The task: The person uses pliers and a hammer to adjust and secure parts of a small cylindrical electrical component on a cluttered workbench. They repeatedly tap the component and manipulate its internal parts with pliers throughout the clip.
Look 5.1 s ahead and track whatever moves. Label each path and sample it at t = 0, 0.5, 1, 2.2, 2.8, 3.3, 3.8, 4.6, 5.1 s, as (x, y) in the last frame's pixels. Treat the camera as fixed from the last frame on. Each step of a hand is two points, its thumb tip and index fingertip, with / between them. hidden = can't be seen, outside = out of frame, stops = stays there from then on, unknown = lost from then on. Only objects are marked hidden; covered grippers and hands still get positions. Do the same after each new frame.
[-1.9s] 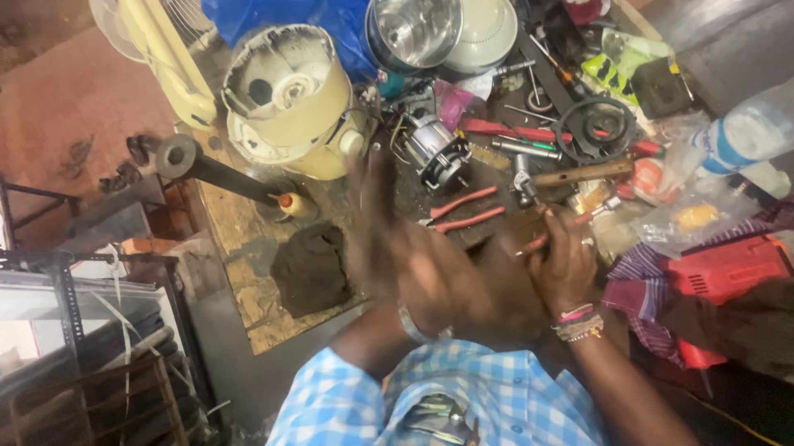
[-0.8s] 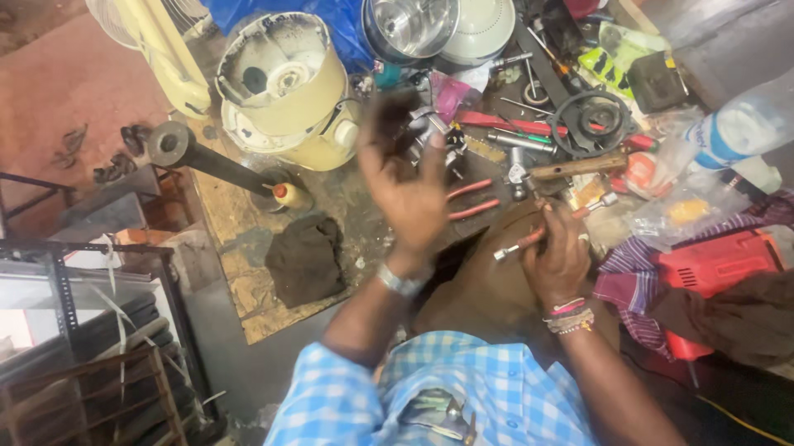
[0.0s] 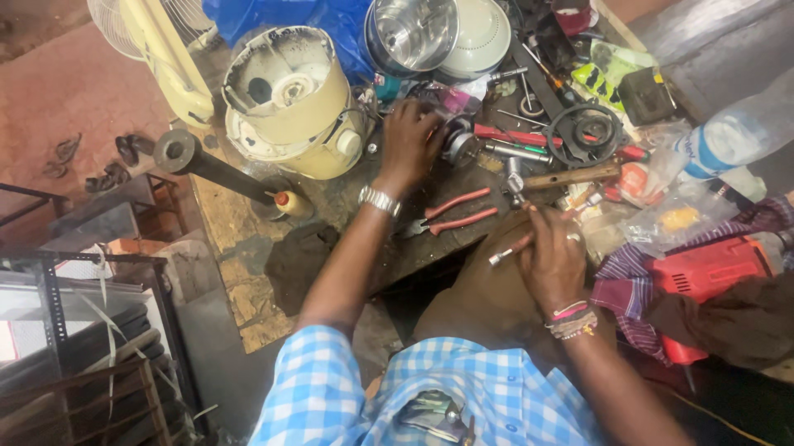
small cylindrical electric motor: (447, 138) (459, 124) stops
red four-way cross socket wrench: (546, 229) (512, 189) (508, 180) (508, 165) (536, 175) (568, 152) stops
red-handled pliers: (447, 216) (447, 216) (447, 216) (447, 216) (447, 216) (447, 216) (442, 221) (508, 176) (505, 178)
left hand: (443, 130)/(438, 119) (466, 104)/(464, 97) (467, 101)/(462, 95) stops
right hand: (527, 242)/(530, 205) (515, 197)/(494, 166) (512, 186)/(496, 162) (497, 163)/(508, 161) (547, 172)/(550, 172) (580, 160)/(596, 127) (458, 221)/(455, 209) (535, 200)/(524, 185) (526, 198)/(522, 185)

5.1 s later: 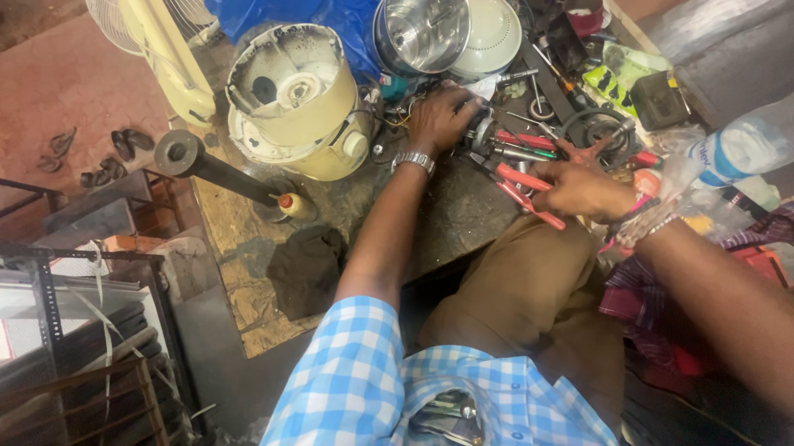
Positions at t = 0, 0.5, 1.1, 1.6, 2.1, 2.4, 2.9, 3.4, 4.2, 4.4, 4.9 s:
right hand: (536, 205)/(531, 191) (535, 214)/(523, 204) (529, 200)/(518, 197) (527, 197)/(515, 176) (529, 206)/(520, 172) (523, 210)/(513, 181) (522, 203)/(518, 182) (523, 212)/(520, 181) (523, 205)/(520, 182) (527, 208)/(519, 201) (517, 207)/(515, 187)

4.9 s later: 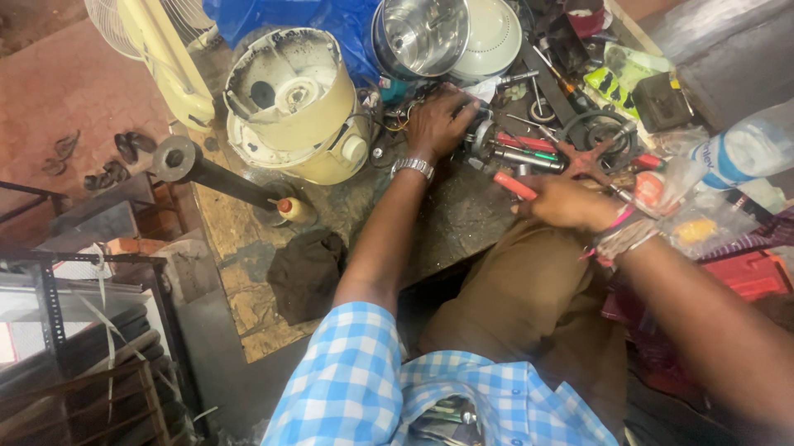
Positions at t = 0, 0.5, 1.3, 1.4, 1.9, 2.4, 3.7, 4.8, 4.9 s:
right hand: (518, 211)/(516, 190) (519, 181)/(503, 192) (515, 192)/(523, 200) (513, 201)/(525, 193) (509, 208)/(516, 175) (508, 189)/(521, 198) (507, 209)/(517, 178) (505, 192)/(515, 193) (502, 207)/(518, 190)

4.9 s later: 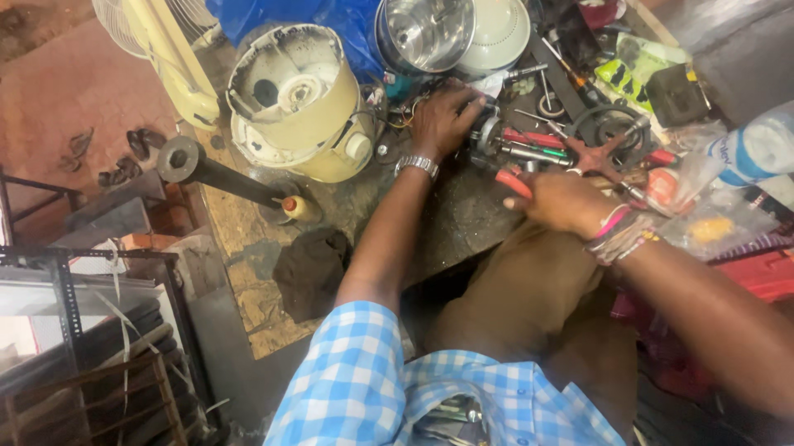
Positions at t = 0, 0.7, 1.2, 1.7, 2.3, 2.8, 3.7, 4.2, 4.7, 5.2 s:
red four-way cross socket wrench: (594, 159) (594, 159) (594, 159) (595, 157) (530, 192) (528, 189) (525, 181) (527, 175) (523, 173) (528, 169)
red-handled pliers: (514, 183) (515, 212) (461, 227) stops
right hand: (508, 204)/(525, 187) (516, 235)/(529, 222) (478, 243)/(473, 218) (605, 175)/(609, 143) (527, 200)/(525, 179) (521, 194)/(520, 172) (508, 182)/(511, 171) (507, 179)/(522, 182) (491, 180)/(498, 175) (517, 150)/(493, 171)

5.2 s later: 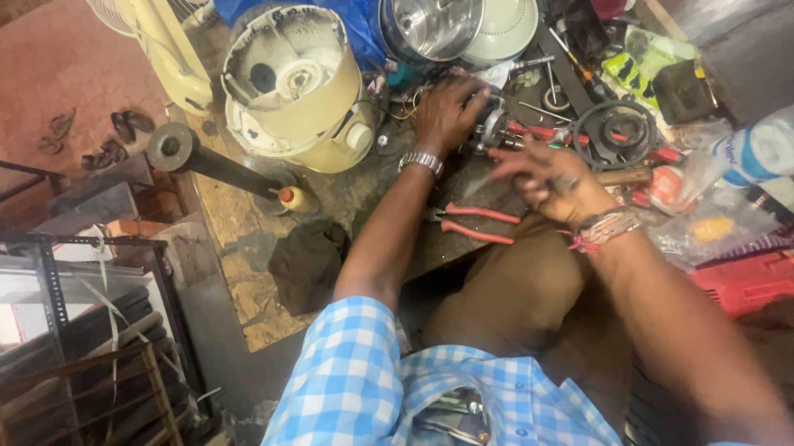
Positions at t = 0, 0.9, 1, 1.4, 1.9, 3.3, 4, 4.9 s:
small cylindrical electric motor: (480, 119) (477, 119) (476, 118) (469, 116) (471, 115) (461, 142) (461, 148) (463, 151)
red four-way cross socket wrench: (533, 165) (596, 156) (597, 156) (597, 151) (597, 151) (597, 151) hidden hidden
red-handled pliers: (465, 222) (465, 222) (465, 222) (465, 222) (465, 222) (445, 226) (559, 155) (541, 150)
left hand: (486, 98)/(481, 91) (485, 93)/(482, 86) (484, 92)/(481, 86) (486, 149)/(467, 90) (469, 148)/(475, 87) (451, 173)/(467, 110) (446, 165)/(462, 114) (446, 177)/(466, 112)
right hand: (522, 144)/(496, 165) (595, 156)/(577, 131) (583, 170)/(573, 139) (488, 222)/(485, 199) (490, 218)/(489, 195) (459, 245)/(451, 229) (581, 185)/(565, 155) (571, 180)/(540, 150)

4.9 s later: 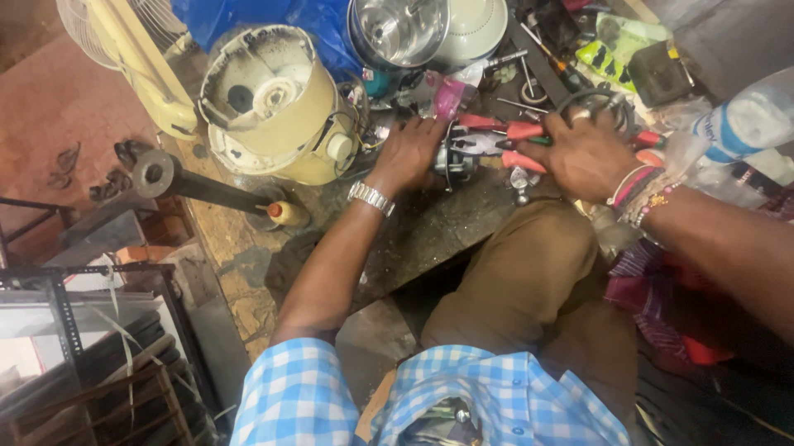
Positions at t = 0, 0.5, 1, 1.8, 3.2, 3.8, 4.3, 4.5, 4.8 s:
right hand: (552, 173)/(519, 146) (540, 166)/(523, 142) (546, 163)/(522, 139) (539, 169)/(524, 151) (540, 167)/(531, 153) (543, 161)/(523, 141) (547, 161)/(527, 141) (545, 161)/(524, 139) (539, 184)/(523, 156)

